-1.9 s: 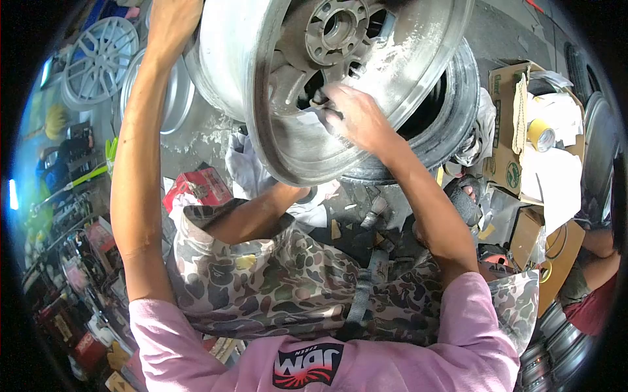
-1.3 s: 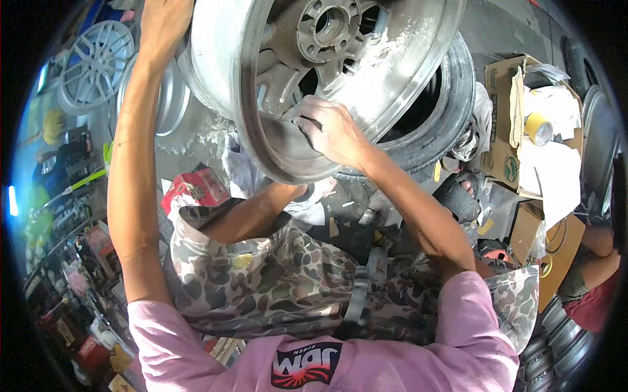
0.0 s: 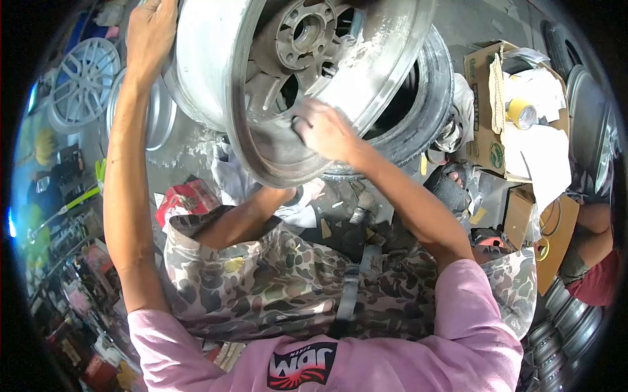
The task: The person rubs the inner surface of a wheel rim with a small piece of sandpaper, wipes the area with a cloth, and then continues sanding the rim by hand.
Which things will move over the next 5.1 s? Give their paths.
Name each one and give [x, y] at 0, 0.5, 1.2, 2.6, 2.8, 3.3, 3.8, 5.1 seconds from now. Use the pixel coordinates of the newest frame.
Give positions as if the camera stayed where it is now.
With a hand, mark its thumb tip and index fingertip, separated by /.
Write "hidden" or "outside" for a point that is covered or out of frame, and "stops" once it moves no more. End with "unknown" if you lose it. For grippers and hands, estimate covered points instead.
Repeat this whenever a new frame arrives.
small piece of sandpaper: [296, 120] [269, 122] [291, 118] [278, 125] [273, 123] [296, 122] [305, 120] [279, 124]
left hand: outside/[194, 6] outside outside outside outside outside outside outside/[178, 0]
right hand: [295, 127]/[291, 123] [279, 129]/[271, 123] [289, 125]/[291, 124] [293, 134]/[277, 125] [294, 133]/[278, 125] [305, 134]/[299, 132] [316, 132]/[307, 125] [285, 136]/[282, 130]

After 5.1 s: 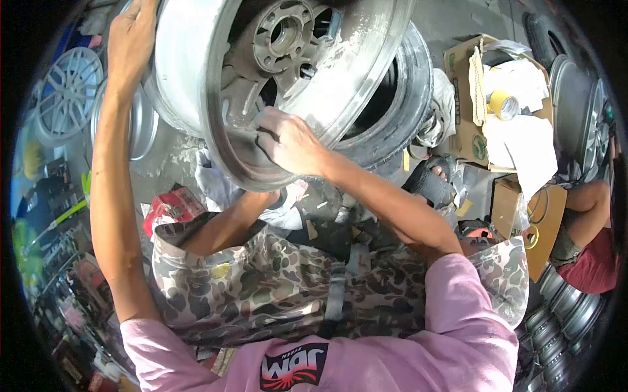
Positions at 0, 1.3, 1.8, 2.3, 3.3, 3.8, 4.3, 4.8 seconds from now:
large silver alloy wheel rim: [278, 67] [277, 67] [279, 60] [277, 45] [259, 54] [260, 49] [268, 37] [305, 129]
small piece of sandpaper: [259, 127] [276, 124] [338, 52] hidden hidden hidden hidden hidden
crumpled gray-white cloth: [440, 111] [440, 111] [440, 111] [444, 102] [296, 98] [342, 52] [399, 7] [444, 145]
left hand: outside/[158, 8] outside/[159, 6] outside/[162, 10] outside/[158, 5] outside outside outside unknown
right hand: [265, 139]/[262, 134] [284, 134]/[269, 126] [348, 66]/[336, 57] [436, 125]/[444, 108] [306, 113]/[308, 95] [259, 124]/[260, 109] [373, 27]/[372, 8] [424, 142]/[428, 127]

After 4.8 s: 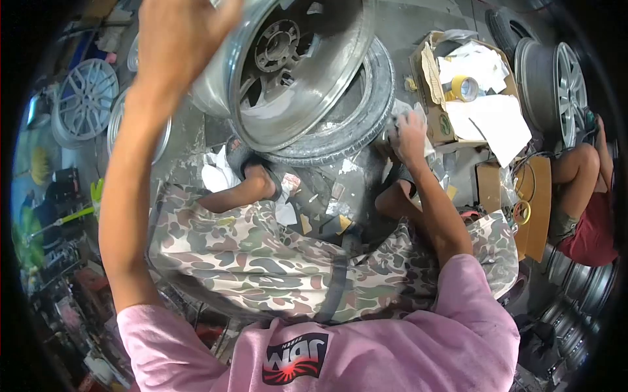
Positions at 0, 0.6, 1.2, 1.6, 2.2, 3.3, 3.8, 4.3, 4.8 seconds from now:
small piece of sandpaper: hidden [394, 138] [406, 136] [390, 108] [364, 105] [352, 111] stops
left hand: outside [303, 119]/[280, 122] [318, 108]/[288, 95] [320, 123]/[302, 119] [364, 117]/[361, 123] [352, 122]/[346, 129] [348, 121]/[338, 124] [322, 116]/[294, 104] [307, 136]/[283, 132]
right hand: [399, 131]/[400, 118] [397, 138]/[397, 140] [409, 123]/[407, 123] [391, 108]/[388, 107] [370, 106]/[369, 106] [352, 110]/[349, 109] [348, 105]/[346, 106] [348, 112]/[350, 113] [349, 112]/[351, 113]

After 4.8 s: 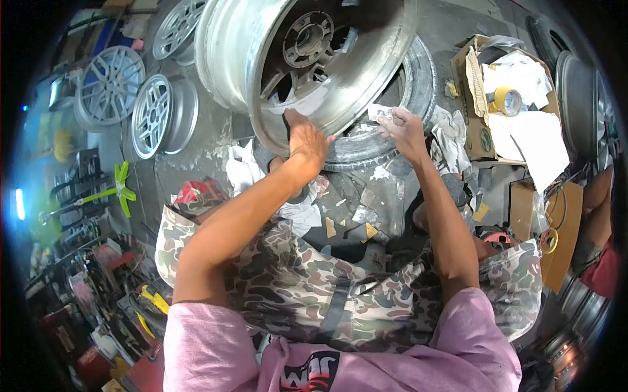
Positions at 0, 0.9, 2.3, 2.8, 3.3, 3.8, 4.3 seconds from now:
large silver alloy wheel rim: [304, 57] [290, 56] [286, 59] [289, 58] stops
small piece of sandpaper: [380, 114] [312, 108] [296, 127] [299, 117] [309, 104] stops
left hand: [331, 140]/[306, 133] [169, 5]/[167, 1] outside/[200, 10] stops
right hand: [379, 118]/[382, 119] [308, 116]/[308, 106] [293, 139]/[291, 129] [296, 126]/[295, 116] [304, 110]/[304, 101] stops

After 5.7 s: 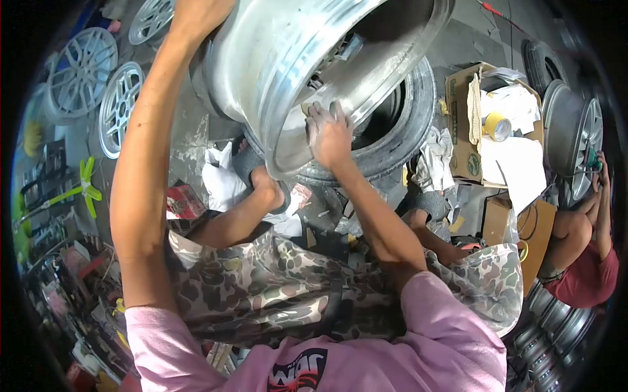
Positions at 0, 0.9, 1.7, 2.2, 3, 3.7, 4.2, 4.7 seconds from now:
large silver alloy wheel rim: [320, 64] [319, 60] [307, 63] stops
small piece of sandpaper: [316, 109] [317, 109] [302, 118] [306, 112] [318, 99] [291, 123] [308, 116] [295, 126]
right hand: [310, 122]/[311, 107] [304, 124]/[302, 115] [299, 131]/[292, 117] [302, 124]/[300, 115] [311, 114]/[310, 108] [293, 134]/[282, 123] [306, 124]/[302, 118] [294, 135]/[292, 131]

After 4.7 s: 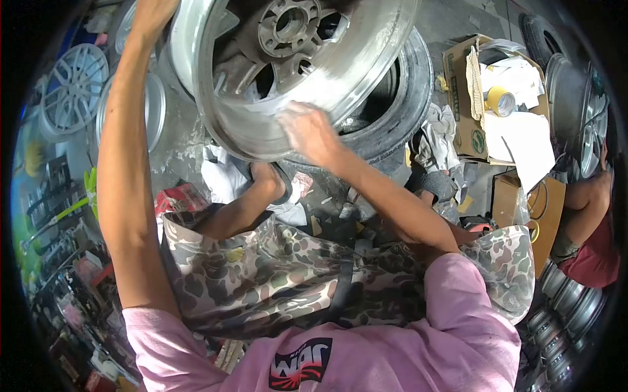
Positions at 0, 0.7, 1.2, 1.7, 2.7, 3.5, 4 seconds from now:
small piece of sandpaper: [286, 114] [310, 107] [281, 124] [313, 105] [274, 111] [334, 95] [266, 114]
right hand: [286, 123]/[283, 120] [311, 113]/[303, 104] [293, 130]/[281, 121] [310, 113]/[304, 110] [268, 123]/[264, 115] [332, 101]/[328, 86] [267, 133]/[260, 125]

